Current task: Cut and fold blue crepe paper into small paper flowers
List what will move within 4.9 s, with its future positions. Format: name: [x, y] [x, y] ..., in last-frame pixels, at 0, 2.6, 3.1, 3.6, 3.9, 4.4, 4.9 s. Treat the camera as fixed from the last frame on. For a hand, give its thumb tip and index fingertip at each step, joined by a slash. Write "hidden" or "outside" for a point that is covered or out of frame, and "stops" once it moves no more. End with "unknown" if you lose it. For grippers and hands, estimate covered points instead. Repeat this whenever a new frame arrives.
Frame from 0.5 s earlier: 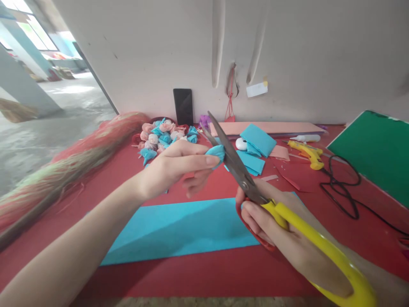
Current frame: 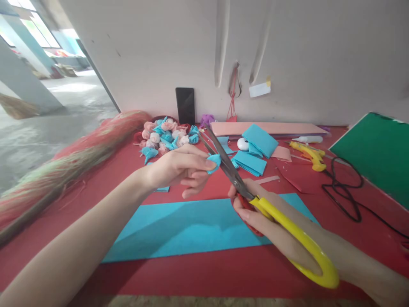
scissors with yellow and red handles: [245, 192] hidden hidden [240, 225] [241, 223] stops
small folded blue crepe paper piece: [214, 163] [201, 181] [198, 179] [197, 179] [198, 180] [203, 179] [202, 177]
left hand: [214, 167]/[191, 177] [209, 186]/[195, 208] [208, 184]/[188, 206] [207, 185]/[191, 206] [210, 185]/[187, 209] [211, 184]/[196, 208] [211, 184]/[201, 204]

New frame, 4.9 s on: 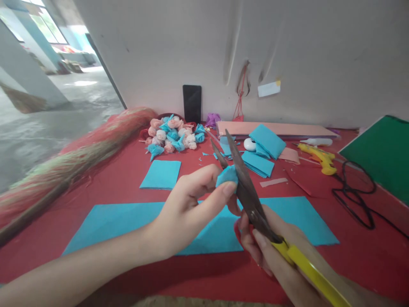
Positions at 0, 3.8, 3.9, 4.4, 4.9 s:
scissors with yellow and red handles: [261, 223] [266, 187] [289, 164] [266, 164] [261, 174]
small folded blue crepe paper piece: [227, 177] [211, 165] [203, 156] [233, 193] [240, 210]
left hand: [238, 184]/[226, 206] [215, 165]/[202, 180] [209, 160]/[196, 173] [240, 197]/[224, 212] [243, 219]/[229, 225]
right hand: [241, 225]/[231, 228] [260, 189]/[261, 208] [267, 171]/[283, 198] [248, 194]/[251, 177] [243, 207]/[248, 184]

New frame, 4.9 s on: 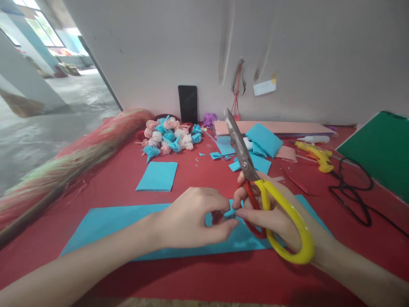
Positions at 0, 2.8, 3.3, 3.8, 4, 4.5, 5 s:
scissors with yellow and red handles: [251, 175] hidden [248, 209] [248, 200] [254, 180] [256, 212] [262, 213]
small folded blue crepe paper piece: [230, 212] [203, 188] [204, 186] [206, 188] [217, 201] [202, 210] [206, 211]
left hand: [232, 221]/[218, 227] [213, 193]/[221, 214] [210, 193]/[210, 210] [212, 192]/[205, 212] [224, 207]/[216, 230] [214, 227]/[208, 251] [208, 220]/[191, 247]

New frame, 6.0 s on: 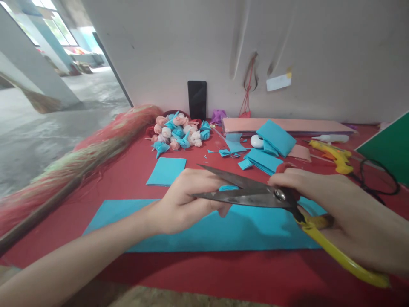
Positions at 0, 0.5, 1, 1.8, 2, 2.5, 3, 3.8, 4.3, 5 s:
scissors with yellow and red handles: [286, 199] [287, 201] [284, 205] [295, 187] [285, 172] [280, 177] [317, 172] [294, 170] [298, 165] [304, 164]
small folded blue crepe paper piece: [229, 189] [232, 193] [230, 200] [234, 201] [243, 206] [252, 218] [277, 226] [266, 204] [261, 200] [257, 199]
left hand: [237, 199]/[221, 222] [226, 198]/[222, 223] [240, 216]/[221, 235] [244, 210]/[222, 235] [253, 216]/[239, 240] [256, 228]/[246, 244] [273, 219]/[289, 254] [268, 207]/[261, 215] [260, 209]/[263, 223] [269, 203]/[263, 217]
right hand: [301, 208]/[266, 190] [305, 203]/[272, 193] [302, 205]/[270, 195] [282, 194]/[271, 189] [263, 203]/[266, 185] [259, 216]/[263, 190] [285, 216]/[287, 189] [269, 209]/[272, 182] [267, 202]/[274, 176] [269, 201]/[278, 174]

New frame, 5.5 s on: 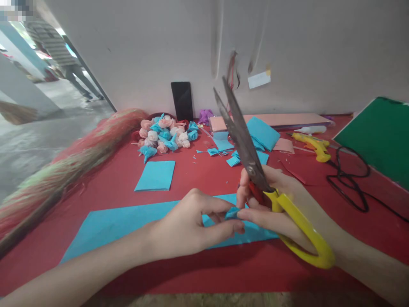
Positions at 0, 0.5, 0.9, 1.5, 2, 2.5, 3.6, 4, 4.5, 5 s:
scissors with yellow and red handles: [259, 179] [275, 168] [267, 184] [291, 186] [295, 192] [281, 186] [269, 188] [268, 189] [273, 188] [281, 190]
small folded blue crepe paper piece: [232, 213] [219, 199] [232, 215] [233, 205] [231, 205] [218, 193] [236, 210] [235, 206] stops
left hand: [242, 225]/[243, 235] [228, 203]/[232, 230] [241, 222]/[236, 254] [240, 211]/[241, 209] [241, 211]/[243, 210] [225, 194]/[227, 196] [247, 218]/[250, 213] [241, 210]/[247, 202] [237, 207]/[243, 204] [240, 209]/[243, 197]
right hand: [234, 214]/[243, 189] [243, 174]/[243, 175] [234, 215]/[241, 198] [240, 211]/[253, 191] [240, 211]/[257, 195] [234, 211]/[248, 191] [247, 214]/[246, 195] [239, 214]/[245, 193] [239, 213]/[248, 194] [239, 210]/[253, 192]

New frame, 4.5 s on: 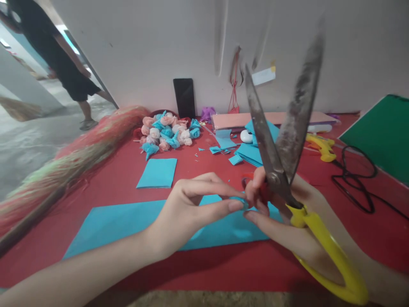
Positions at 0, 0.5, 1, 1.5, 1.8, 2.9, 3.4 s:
scissors with yellow and red handles: [281, 186] [290, 188] [269, 185] [272, 182] [273, 183] [276, 181] [273, 179]
small folded blue crepe paper piece: [238, 203] [240, 203] [226, 194] [207, 178] [208, 182] [213, 182] [215, 180]
left hand: [242, 205]/[249, 202] [245, 207]/[249, 195] [233, 202]/[244, 192] [211, 184]/[220, 182] [217, 189]/[222, 188] [220, 188]/[224, 193] [217, 187]/[217, 182]
right hand: [244, 211]/[254, 192] [244, 209]/[260, 190] [244, 199]/[246, 190] [283, 178]/[264, 170] [290, 177]/[264, 170] [292, 164]/[269, 171] [300, 162]/[272, 167]

